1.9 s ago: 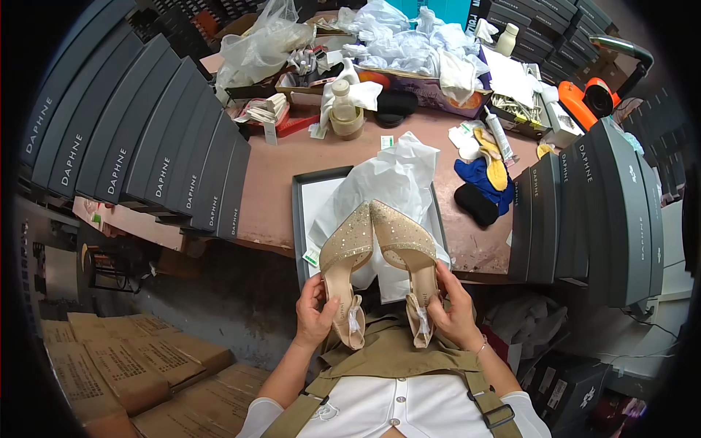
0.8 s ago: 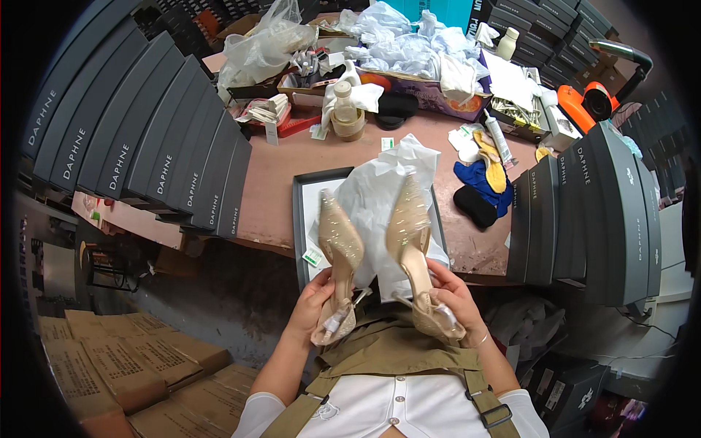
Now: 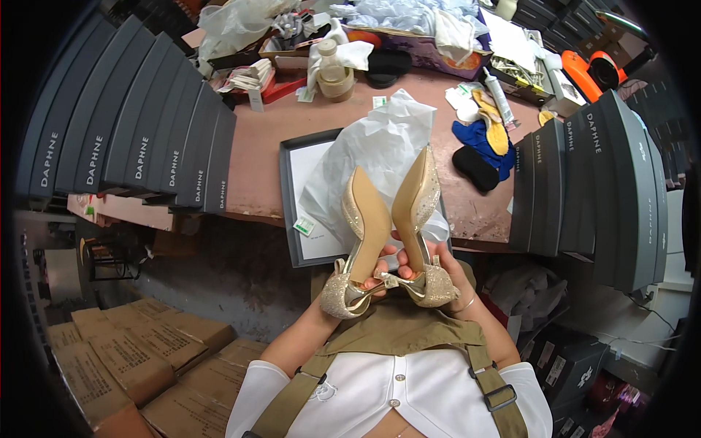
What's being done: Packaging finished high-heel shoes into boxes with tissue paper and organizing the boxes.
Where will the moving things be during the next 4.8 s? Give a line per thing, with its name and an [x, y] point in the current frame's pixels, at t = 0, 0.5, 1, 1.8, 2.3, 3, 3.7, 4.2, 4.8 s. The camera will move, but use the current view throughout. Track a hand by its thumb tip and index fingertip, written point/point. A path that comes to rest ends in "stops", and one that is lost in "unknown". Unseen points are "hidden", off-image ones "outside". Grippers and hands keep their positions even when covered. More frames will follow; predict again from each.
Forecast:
glittery gold high-heel shoe: [361, 243] [364, 243] [379, 247] [294, 183] [304, 176] stops
glittery gold high-heel shoe: [418, 228] [442, 248] [442, 251] [495, 166] [466, 195] stops
thin white tissue sheet: [370, 153] [370, 153] [370, 153] [370, 153] [388, 152] [482, 231] [414, 229] [387, 221] [231, 217]
thin white tissue sheet: hidden hidden hidden hidden hidden [463, 189] [409, 203] [391, 204] [445, 143]
left hand: [353, 256]/[390, 248] [354, 253]/[394, 245] [359, 249]/[409, 247] [313, 198]/[302, 200] [406, 218]/[400, 178] [431, 241]/[442, 221] [419, 215]/[418, 205] [349, 200]/[368, 207] [252, 212]/[259, 199]
right hand: [443, 239]/[399, 234] [463, 251]/[418, 241] [452, 257]/[398, 246] [488, 204]/[492, 200] [408, 168]/[404, 149] [487, 130]/[466, 115] [416, 158]/[416, 159] [417, 197]/[412, 204] [449, 134]/[448, 133]

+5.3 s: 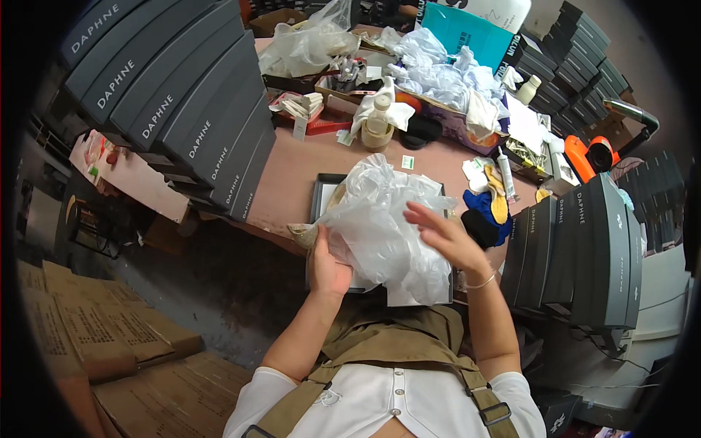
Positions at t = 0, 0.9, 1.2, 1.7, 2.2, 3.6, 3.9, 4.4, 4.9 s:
glittery gold high-heel shoe: [307, 232] [307, 232] [307, 232] [307, 232] [307, 232] [352, 221] [343, 218] [376, 347] [388, 347]
thin white tissue sheet: [378, 235] [391, 271] [376, 275] [388, 271] [371, 267] [430, 241] [441, 223] [342, 267] [379, 266]
left hand: [322, 225]/[337, 215] [320, 230]/[323, 221] [277, 226]/[282, 218] [297, 245]/[300, 237] [311, 247]/[312, 237] [346, 225]/[335, 217] [333, 224]/[338, 223] [370, 303]/[392, 303] [386, 307]/[390, 284]
right hand: [416, 231]/[409, 212] [463, 280]/[466, 276] [483, 287]/[481, 283] [482, 285]/[493, 249] [413, 260]/[415, 256] [449, 243]/[454, 229] [455, 235]/[458, 228] [396, 296]/[388, 282] [428, 298]/[429, 289]

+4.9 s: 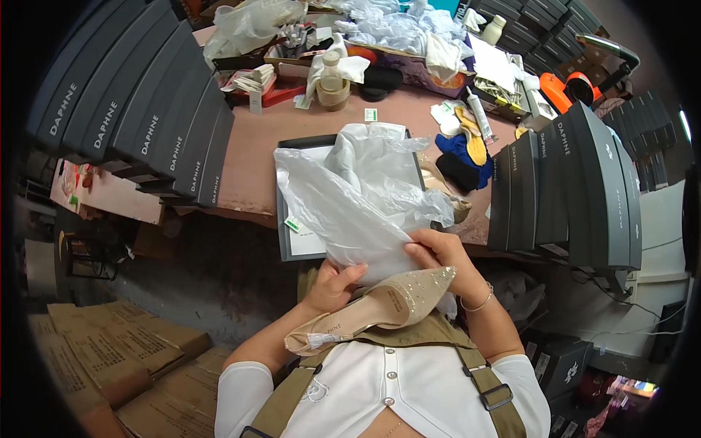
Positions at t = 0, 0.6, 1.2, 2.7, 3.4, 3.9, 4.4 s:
glittery gold high-heel shoe: [372, 311] [359, 279] [351, 277] [332, 294] [362, 306] [360, 296] [355, 275]
thin white tissue sheet: [348, 224] [365, 205] [333, 239] [365, 224] [345, 234] [338, 239] [333, 217]
left hand: [363, 267]/[365, 242] [353, 261]/[370, 241] [349, 258]/[348, 228] [338, 239]/[342, 204] [315, 240]/[327, 219] [336, 244]/[325, 207] [337, 241]/[321, 203]
right hand: [406, 252]/[406, 242] [427, 236]/[410, 220] [433, 195]/[422, 136] [396, 209]/[401, 190] [339, 269]/[343, 265] [348, 274]/[340, 254] [349, 236]/[341, 202]

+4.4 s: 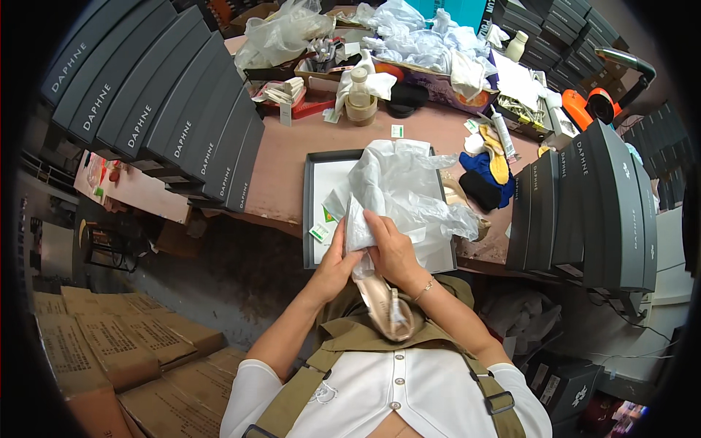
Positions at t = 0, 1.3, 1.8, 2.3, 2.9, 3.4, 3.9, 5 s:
glittery gold high-heel shoe: [376, 287] [349, 187] stops
thin white tissue sheet: [359, 230] [348, 156] stops
thin white tissue sheet: [418, 204] [421, 199] [407, 231] [391, 263] [391, 259] [402, 257] [370, 251] [481, 203]
left hand: [361, 253]/[349, 215] [410, 195]/[393, 144] [350, 197]/[344, 180] [310, 241]/[310, 234] [303, 229]/[304, 221] [305, 224]/[301, 228] [301, 217]/[305, 211] [430, 224]/[433, 212]
right hand: [373, 249]/[369, 216] [447, 230]/[445, 225] [471, 265]/[477, 248] [468, 260]/[471, 251] [474, 276]/[478, 265] [498, 272]/[497, 262] [400, 269]/[401, 242] [486, 232]/[476, 230]

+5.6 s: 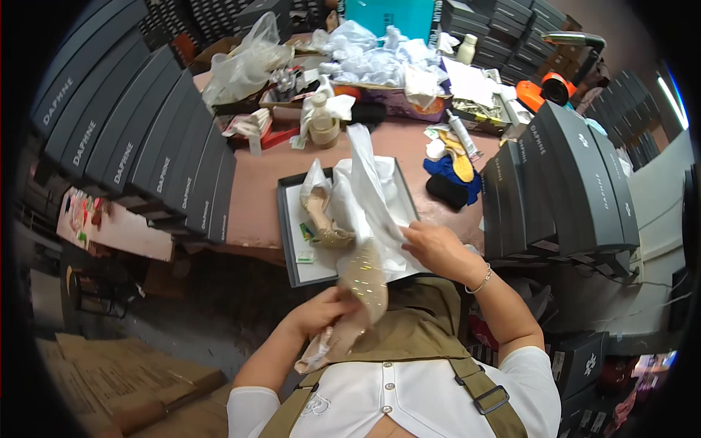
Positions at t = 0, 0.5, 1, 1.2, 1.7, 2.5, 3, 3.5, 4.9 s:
glittery gold high-heel shoe: [348, 307] [380, 318] [381, 311] [381, 309] [373, 313] [353, 321] [343, 320] [342, 313] [372, 291]
thin white tissue sheet: [375, 208] [370, 270] [377, 258] [363, 257] [365, 279] [388, 281] [381, 276] [376, 258] [361, 238]
left hand: [354, 298]/[368, 287] [375, 282]/[375, 263] [383, 293]/[389, 269] [379, 295]/[384, 279] [377, 296]/[376, 276] [364, 276]/[366, 249] [371, 275]/[372, 252] [351, 260]/[350, 229] [362, 255]/[344, 223]
right hand: [411, 245]/[401, 230] [425, 284]/[411, 274] [430, 267]/[419, 260] [434, 270]/[421, 260] [404, 252]/[391, 238] [397, 292]/[397, 288] [402, 288]/[394, 271] [410, 238]/[411, 238] [372, 258]/[371, 225]

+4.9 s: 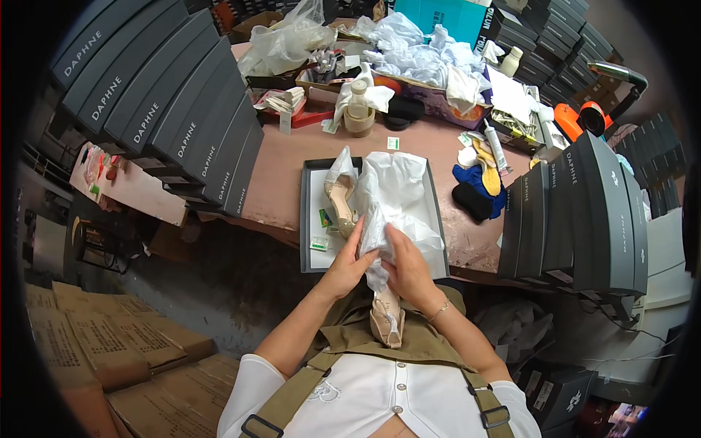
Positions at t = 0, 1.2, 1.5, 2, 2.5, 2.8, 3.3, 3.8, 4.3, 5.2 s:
glittery gold high-heel shoe: [382, 290] [363, 315] [354, 299] [394, 296] [400, 292] [400, 288] [379, 290] [349, 309] [352, 316] [343, 316]
thin white tissue sheet: [380, 235] [396, 283] [377, 253] [384, 238] [397, 235] [397, 230] [415, 244] [411, 279] [407, 286] [410, 257]
left hand: [378, 252]/[365, 217] [383, 301]/[392, 268] [371, 270]/[373, 248] [383, 264]/[367, 231] [390, 263]/[396, 237] [374, 249]/[398, 242] [387, 254]/[383, 233] [370, 282]/[380, 256] [372, 299]/[385, 271] [383, 267]/[387, 247]
right hand: [388, 257]/[393, 224] [409, 263]/[411, 262] [415, 261]/[421, 246] [400, 256]/[398, 235] [414, 267]/[411, 242] [400, 266]/[402, 256] [468, 272]/[461, 271] [465, 261]/[464, 237] [447, 265]/[447, 254] [408, 292]/[403, 274]

